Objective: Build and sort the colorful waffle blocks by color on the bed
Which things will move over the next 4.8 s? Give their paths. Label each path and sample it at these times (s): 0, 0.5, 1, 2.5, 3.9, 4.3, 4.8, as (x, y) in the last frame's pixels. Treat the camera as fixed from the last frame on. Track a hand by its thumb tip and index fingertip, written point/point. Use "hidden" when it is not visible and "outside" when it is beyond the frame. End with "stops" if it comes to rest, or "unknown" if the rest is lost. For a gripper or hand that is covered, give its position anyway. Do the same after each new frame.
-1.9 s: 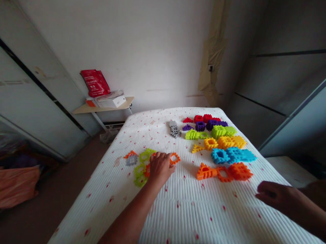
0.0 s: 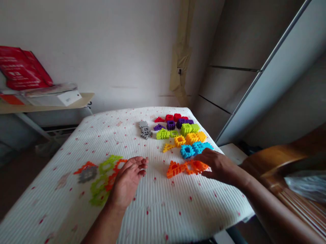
orange square ring block: (199, 166) (192, 167) (190, 167) hidden (189, 167) hidden hidden
orange square ring block: (120, 165) (120, 165) (120, 165) hidden (150, 174) (195, 164) (193, 167)
left hand: (136, 164)/(141, 160) (136, 164)/(141, 162) (136, 164)/(141, 162) (118, 167)/(120, 164) (139, 173)/(146, 173) (137, 168)/(141, 165) (138, 169)/(142, 166)
right hand: (201, 170)/(193, 160) (196, 173)/(190, 165) (194, 170)/(190, 166) (167, 162)/(163, 162) (152, 182)/(147, 167) (194, 169)/(187, 158) (193, 172)/(186, 162)

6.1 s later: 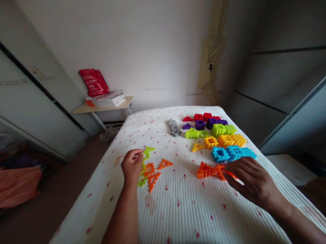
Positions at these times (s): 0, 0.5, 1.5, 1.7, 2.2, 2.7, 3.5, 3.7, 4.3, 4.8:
orange triangle block: (165, 164) (164, 164) (194, 171) (204, 170) (210, 169) (210, 170) (207, 171) stops
left hand: (141, 153)/(143, 151) (161, 167)/(161, 165) (189, 173)/(189, 172) (196, 173)/(196, 170) (194, 176)/(197, 165) (195, 177)/(198, 167) (197, 174)/(197, 172) (194, 175)/(196, 163) (193, 172)/(199, 164) (193, 174)/(201, 167)
right hand: (227, 175)/(223, 172) (188, 199)/(191, 206) (201, 173)/(196, 169) (207, 171)/(204, 167) (213, 170)/(211, 167) (212, 171)/(210, 167) (211, 173)/(208, 165) (213, 174)/(211, 166) (219, 175)/(211, 164) (216, 175)/(212, 166)

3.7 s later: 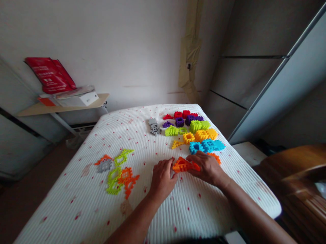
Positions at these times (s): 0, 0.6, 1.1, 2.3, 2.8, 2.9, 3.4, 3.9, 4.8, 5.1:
orange square waffle block: (125, 175) (125, 175) (125, 175) (125, 175) (124, 171) (125, 166) (171, 164) (178, 171) (216, 160) (216, 160)
orange square waffle block: hidden hidden hidden hidden hidden hidden (171, 166) (175, 173) (173, 171) (173, 171)
left hand: (173, 172)/(174, 160) (172, 169)/(178, 161) (172, 171)/(180, 163) (146, 174)/(153, 166) (121, 178)/(127, 171) (123, 172)/(126, 168) (168, 166)/(170, 166) (175, 173)/(177, 176) (169, 173)/(169, 177) (169, 173)/(168, 176)
right hand: (189, 168)/(187, 161) (195, 168)/(188, 159) (193, 169)/(189, 161) (197, 165)/(196, 161) (213, 153)/(211, 152) (215, 151)/(213, 150) (182, 179)/(180, 165) (181, 180)/(176, 167) (216, 166)/(213, 155) (213, 165)/(215, 154)

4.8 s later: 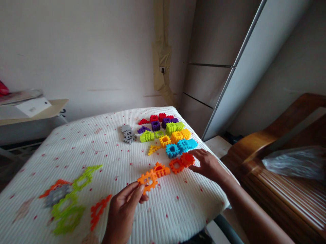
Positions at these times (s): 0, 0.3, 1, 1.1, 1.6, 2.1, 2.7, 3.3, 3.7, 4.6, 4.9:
orange square waffle block: (148, 180) (148, 180) (148, 179) (151, 178) (161, 185) (191, 158) (190, 159) stops
orange triangle block: (56, 186) (56, 186) (56, 186) (56, 186) (56, 186) (56, 186) (56, 186) (56, 186) (56, 186) (56, 185) (56, 175)
left hand: (142, 185)/(144, 188) (142, 184)/(143, 187) (144, 184)/(145, 190) (146, 183)/(147, 193) (160, 185)/(162, 194) (160, 192)/(162, 191) (159, 193)/(160, 193) (159, 194)/(160, 193) (145, 200)/(148, 197) (48, 196)/(45, 197) (49, 190)/(48, 189)
right hand: (190, 165)/(187, 154) (188, 164)/(189, 154) (188, 163)/(190, 152) (186, 164)/(186, 154) (166, 191)/(158, 180) (195, 161)/(186, 150) (194, 161)/(183, 152) (193, 162)/(182, 152) (192, 162)/(185, 150) (144, 219)/(150, 221) (151, 203)/(148, 205)

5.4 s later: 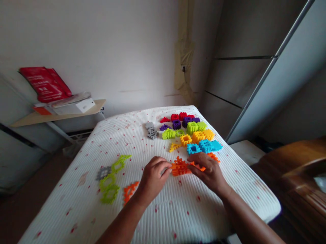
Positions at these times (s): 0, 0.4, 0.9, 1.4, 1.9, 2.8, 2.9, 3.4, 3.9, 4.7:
orange triangle block: (130, 191) (130, 191) (130, 191) (130, 191) (130, 191) (134, 188) (142, 184) (181, 167) (181, 168) (178, 170)
left hand: (168, 168)/(171, 168) (171, 170)/(175, 170) (171, 170)/(174, 171) (170, 171)/(174, 171) (170, 172)/(173, 171) (126, 200)/(128, 202) (132, 193)/(134, 196) (170, 169)/(172, 171) (171, 170)/(174, 171) (156, 168)/(158, 168)
right hand: (190, 166)/(188, 162) (190, 169)/(188, 167) (189, 168)/(187, 166) (189, 168)/(187, 166) (189, 169)/(188, 165) (200, 163)/(199, 161) (201, 160)/(199, 160) (192, 167)/(190, 164) (191, 167)/(190, 167) (197, 166)/(194, 164)

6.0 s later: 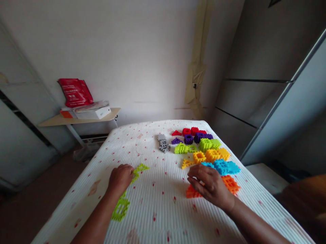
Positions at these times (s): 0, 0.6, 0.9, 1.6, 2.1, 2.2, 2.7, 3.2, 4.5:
lime green square ring block: (134, 176) (129, 173) (133, 165) (145, 174) (157, 177) (158, 178) (187, 151) (196, 143) (193, 146)
left hand: (130, 174)/(132, 175) (127, 171)/(129, 170) (138, 160)/(137, 158) (148, 171)/(146, 165) (154, 174)/(152, 171) (155, 175)/(154, 173) (156, 175)/(152, 168) (156, 174)/(153, 169) (155, 174)/(153, 171)
right hand: (191, 180)/(189, 179) (187, 170)/(185, 171) (165, 161)/(164, 159) (158, 166)/(158, 163) (157, 189)/(155, 173) (161, 191)/(156, 174) (189, 159)/(182, 147) (199, 148)/(193, 138) (196, 151)/(191, 145)

